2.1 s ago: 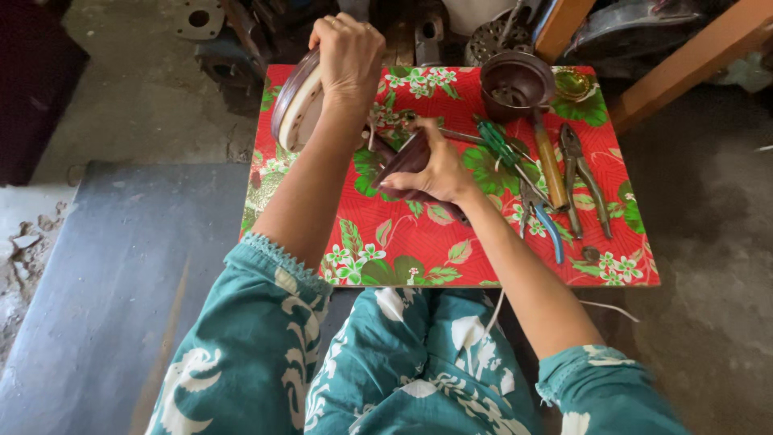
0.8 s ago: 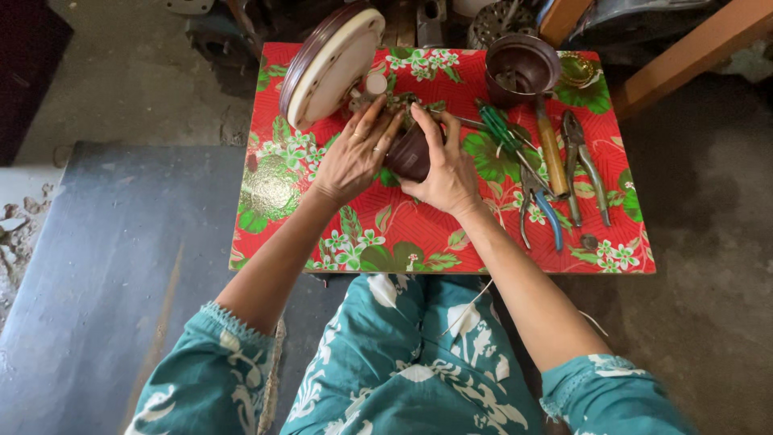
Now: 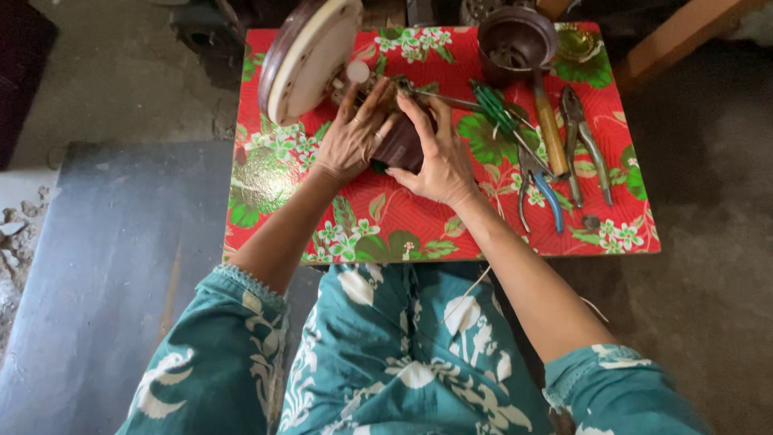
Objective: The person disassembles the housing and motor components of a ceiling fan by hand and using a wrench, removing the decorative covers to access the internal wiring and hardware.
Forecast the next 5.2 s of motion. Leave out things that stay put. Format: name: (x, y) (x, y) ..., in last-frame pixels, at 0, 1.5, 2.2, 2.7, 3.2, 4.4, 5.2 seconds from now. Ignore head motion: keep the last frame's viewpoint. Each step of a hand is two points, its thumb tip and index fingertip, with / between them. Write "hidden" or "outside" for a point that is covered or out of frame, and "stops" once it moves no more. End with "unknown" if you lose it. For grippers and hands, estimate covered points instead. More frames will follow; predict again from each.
maroon and white ceiling fan motor with downrod: (312, 58) (303, 70) (306, 61) (293, 47) (290, 40) (272, 50) (295, 55)
maroon cone-shaped fan canopy cover: (401, 143) (397, 139) (409, 139) (396, 115) (396, 121) (396, 131) (412, 138)
left hand: (381, 133)/(397, 104) (381, 131)/(379, 114) (377, 127)/(383, 101) (344, 130)/(348, 119) (362, 116)/(371, 98) (368, 144)/(398, 114) (375, 115)/(385, 111)
right hand: (390, 175)/(404, 95) (381, 176)/(395, 96) (438, 183)/(458, 171) (430, 158)/(450, 152) (437, 151)/(442, 158) (450, 136)/(447, 153) (424, 170)/(453, 97)

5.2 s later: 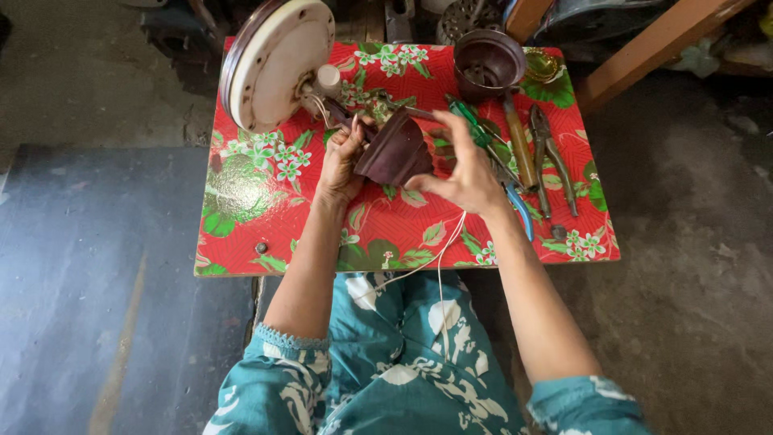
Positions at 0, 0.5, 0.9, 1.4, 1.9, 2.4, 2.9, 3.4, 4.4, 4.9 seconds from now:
maroon and white ceiling fan motor with downrod: (280, 64) (298, 57) (305, 56) (321, 52) (315, 58) (294, 71) (282, 72) (292, 71) (288, 59) (288, 67)
maroon cone-shaped fan canopy cover: (396, 151) (380, 163) (380, 167) (382, 174) (392, 165) (409, 154) (394, 163) (389, 173) (399, 145) (399, 153)
left hand: (358, 127)/(368, 123) (346, 119)/(370, 127) (347, 120)/(369, 131) (354, 119)/(378, 132) (357, 121)/(377, 126) (365, 109)/(388, 121) (374, 102)/(371, 109) (372, 104)/(364, 117) (369, 77)/(355, 110) (374, 89)/(367, 107)
right hand: (408, 183)/(436, 114) (374, 193)/(385, 117) (373, 198)/(394, 120) (374, 205)/(402, 125) (393, 201)/(383, 135) (398, 189)/(405, 95) (393, 204)/(393, 121) (394, 209)/(386, 137) (381, 171)/(395, 103) (393, 188)/(385, 125)

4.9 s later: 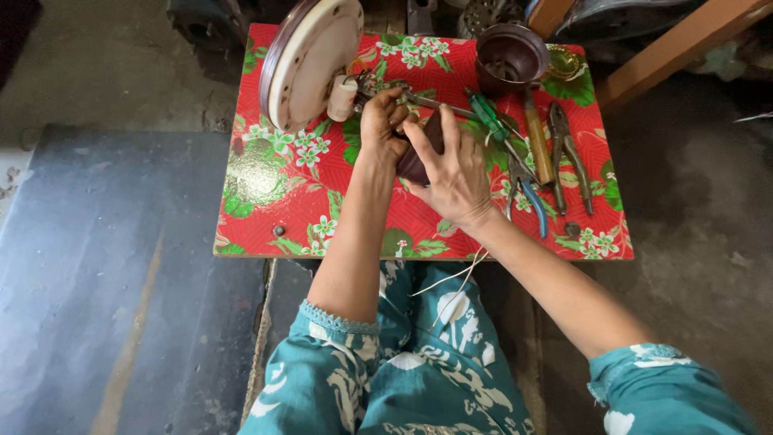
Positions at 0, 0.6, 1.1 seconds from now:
left hand: (395, 88)/(387, 106) (388, 92)/(372, 119) (387, 83)/(379, 104)

